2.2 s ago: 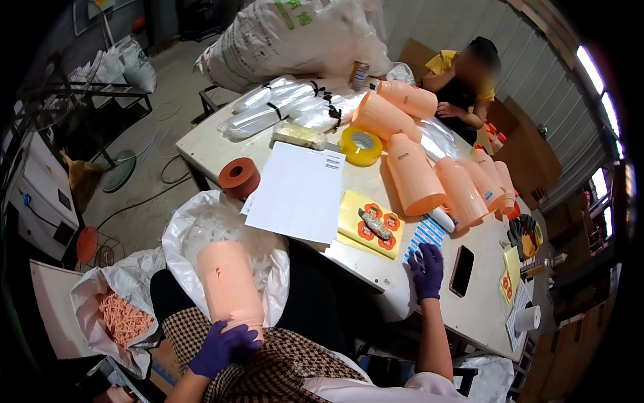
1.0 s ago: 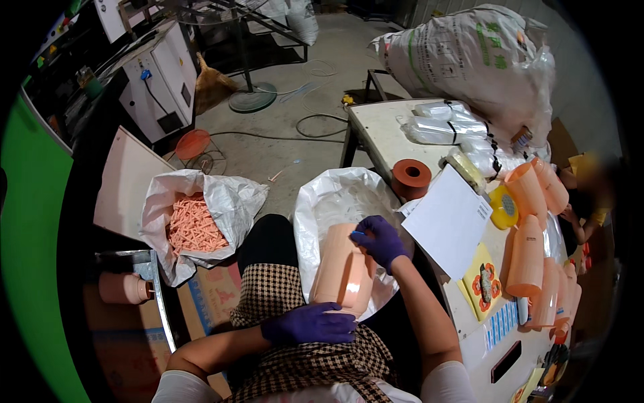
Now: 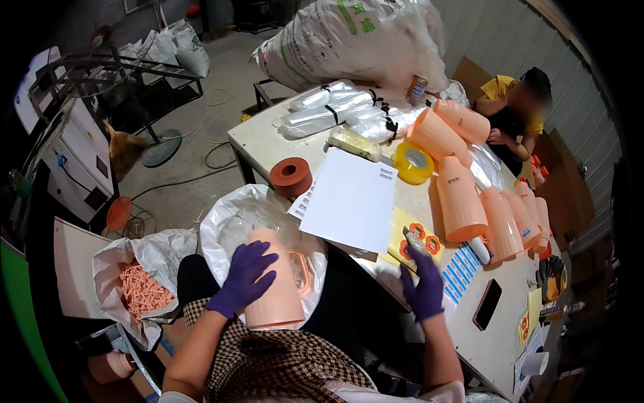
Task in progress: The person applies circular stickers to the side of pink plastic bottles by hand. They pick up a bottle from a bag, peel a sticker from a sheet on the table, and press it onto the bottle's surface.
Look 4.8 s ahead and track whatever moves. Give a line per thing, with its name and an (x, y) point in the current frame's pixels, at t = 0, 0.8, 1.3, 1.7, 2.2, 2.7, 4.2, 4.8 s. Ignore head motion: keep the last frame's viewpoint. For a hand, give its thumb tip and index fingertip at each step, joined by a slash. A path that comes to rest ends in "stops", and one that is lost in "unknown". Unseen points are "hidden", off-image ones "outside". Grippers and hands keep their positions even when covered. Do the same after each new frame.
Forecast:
pink plastic bottle with handle: (272, 280) (271, 274) (271, 274) (279, 273) (282, 280) (279, 287) (288, 310) (298, 312)
round orange sticker: hidden hidden (412, 246) (290, 282) (283, 272) hidden hidden hidden
left hand: (272, 275)/(274, 257) (404, 279)/(416, 254) (403, 267)/(413, 245) (254, 262)/(279, 276) (272, 269)/(263, 270) (296, 256)/(287, 232) (262, 236)/(261, 238) (270, 242)/(266, 244)
right hand: (400, 268)/(408, 249) (427, 257)/(429, 248) (459, 224)/(460, 209) (307, 308)/(295, 292) (296, 293)/(286, 279) (376, 250)/(374, 234) (313, 321)/(301, 306) (295, 316)/(278, 306)

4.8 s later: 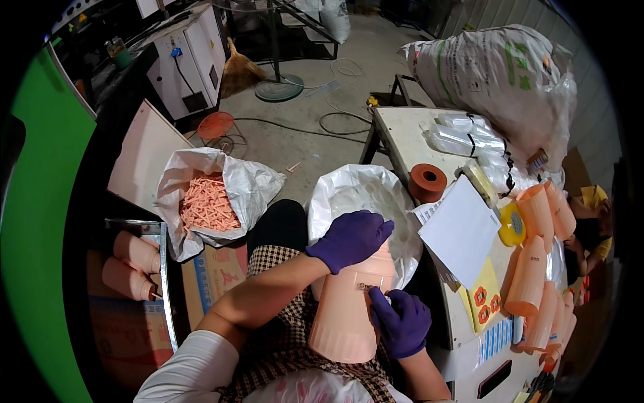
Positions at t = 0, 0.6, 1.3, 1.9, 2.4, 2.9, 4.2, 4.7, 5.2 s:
pink plastic bottle with handle: (352, 300) (358, 300) (474, 256) hidden hidden hidden (569, 277) stops
pink plastic bottle with handle: (137, 252) (137, 252) (137, 252) (137, 252) (137, 252) (126, 261) (182, 263) (172, 288) (194, 271)
pink plastic sprue: hidden hidden hidden hidden hidden hidden (232, 272) (226, 291) hidden
left hand: (385, 229)/(377, 229) (372, 294)/(395, 231) (341, 227)/(346, 202) (162, 275)/(161, 277) (167, 274)/(165, 274) (154, 282)/(156, 284) (227, 288)/(217, 279) (243, 293)/(222, 265) (258, 282)/(245, 266)
right hand: (375, 306)/(373, 290) (475, 267)/(489, 244) (445, 301)/(456, 286) (453, 267)/(450, 254) (422, 268)/(422, 253) (404, 268)/(400, 255) (253, 272)/(248, 245) (251, 309)/(235, 298) (246, 301)/(249, 285)

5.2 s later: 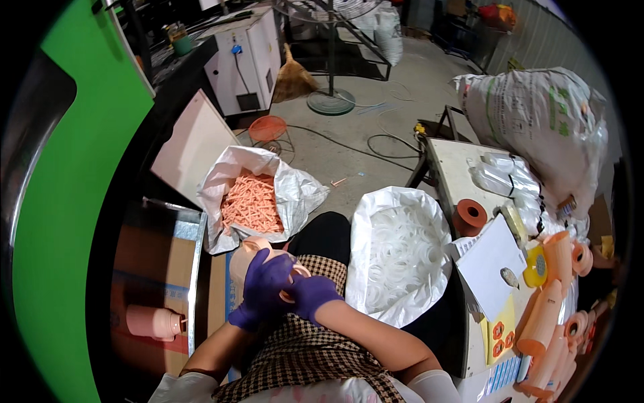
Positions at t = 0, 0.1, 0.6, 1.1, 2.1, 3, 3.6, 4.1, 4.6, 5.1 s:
pink plastic bottle with handle: (260, 268) (261, 267) (224, 185) (254, 267) (314, 257) (395, 282) (399, 281) (387, 280) (363, 286) (358, 285)
small blue label: hidden hidden hidden hidden hidden hidden (416, 254) (416, 241) (386, 290) (357, 330)
left hand: (305, 288)/(296, 270) (310, 289)/(303, 274) (224, 191)/(163, 158) (269, 278)/(235, 233) (330, 297)/(331, 274) (350, 325)/(367, 328) (354, 327)/(375, 339) (331, 310)/(339, 305) (378, 231)/(386, 232) (368, 235)/(371, 239)
right hand: (284, 304)/(290, 289) (294, 309)/(295, 291) (398, 268)/(407, 259) (381, 283)/(388, 282) (309, 303)/(304, 300) (482, 380)/(486, 379) (422, 250)/(423, 249) (423, 234)/(427, 225) (466, 333)/(473, 325) (498, 326)/(503, 326)

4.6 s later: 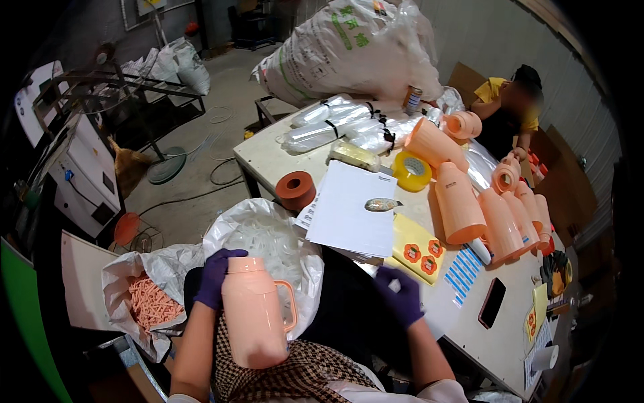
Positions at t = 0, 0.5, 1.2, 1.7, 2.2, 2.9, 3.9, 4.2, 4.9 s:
pink plastic bottle with handle: (254, 312) (259, 310) (268, 303) (266, 299) (266, 299) (266, 299) (266, 310) (252, 326) (356, 198)
round orange sticker: hidden hidden (417, 251) (415, 273) (411, 307) (273, 292) (283, 287) (277, 319) hidden
small blue label: (279, 300) (292, 344) hidden hidden hidden hidden hidden hidden hidden
left hand: (233, 260)/(241, 256) (236, 266)/(240, 268) (255, 256)/(258, 245) (410, 247)/(424, 226) (390, 222)/(410, 197) (218, 311)/(225, 301) (222, 287)/(217, 264) (208, 271)/(228, 268) (384, 175)/(357, 168)
right hand: (378, 284)/(380, 272) (420, 245)/(426, 241) (417, 249)/(425, 247) (417, 251)/(421, 250) (424, 295)/(424, 294) (275, 281)/(276, 281) (305, 337)/(301, 304) (343, 291)/(341, 261) (407, 196)/(403, 181)

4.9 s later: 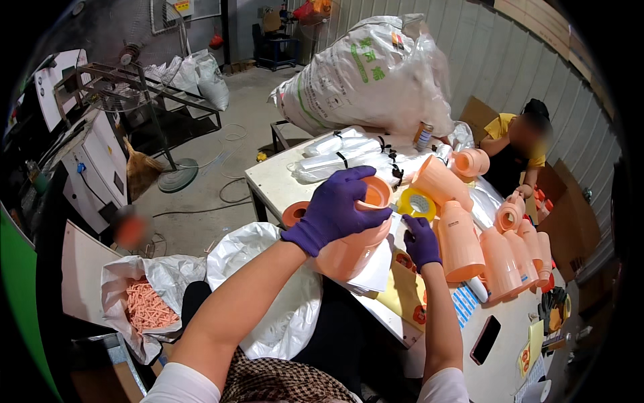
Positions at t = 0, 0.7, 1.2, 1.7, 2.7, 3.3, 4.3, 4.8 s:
pink plastic bottle with handle: (354, 234) (340, 237) (257, 344) (268, 342) (253, 337) (410, 246) (496, 203) (496, 203)
white backing sheet: (376, 267) (376, 267) (376, 267) (376, 267) (376, 267) (376, 267) (337, 247) (425, 346)
small black-print label: hidden hidden (257, 343) (247, 333) (253, 327) hidden hidden hidden
left hand: (383, 214)/(357, 205) (364, 217)/(339, 206) (239, 281)/(238, 294) (242, 278)/(245, 293) (233, 289)/(233, 293) (230, 285)/(234, 279) (242, 298)/(246, 297) (237, 300)/(241, 298)
right hand: (406, 233)/(403, 218) (426, 202)/(424, 194) (279, 353)/(264, 342) (268, 344)/(251, 332) (292, 331)/(290, 286) (406, 297)/(410, 279) (356, 244)/(362, 242) (412, 307)/(409, 296)

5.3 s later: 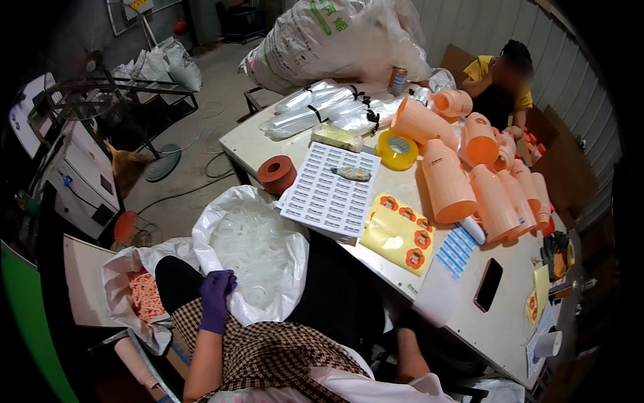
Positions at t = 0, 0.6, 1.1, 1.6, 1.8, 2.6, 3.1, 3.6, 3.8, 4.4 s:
pink plastic bottle with handle: (136, 363) (136, 363) (136, 363) (132, 374) (133, 381) (161, 344) (164, 328) (105, 308) (144, 330) (162, 330)
pink plastic sprue: hidden (166, 390) (166, 390) outside (139, 386) (156, 350) hidden hidden hidden hidden
left hand: (222, 275)/(225, 274) (173, 368)/(172, 364) (178, 392)/(177, 393) (142, 389)/(141, 392) (152, 388)/(142, 393) (182, 347)/(153, 341) (178, 325)/(157, 320) (127, 315)/(95, 311) (160, 332)/(135, 323) (196, 335)/(165, 313)
right hand: (387, 298)/(390, 293) (341, 299)/(339, 283) (284, 303)/(262, 305) (308, 305)/(296, 295) (307, 299)/(297, 290) (188, 360)/(165, 354) (192, 350)/(177, 336) (250, 252)/(261, 247) (244, 263)/(252, 259) (189, 332)/(178, 329)

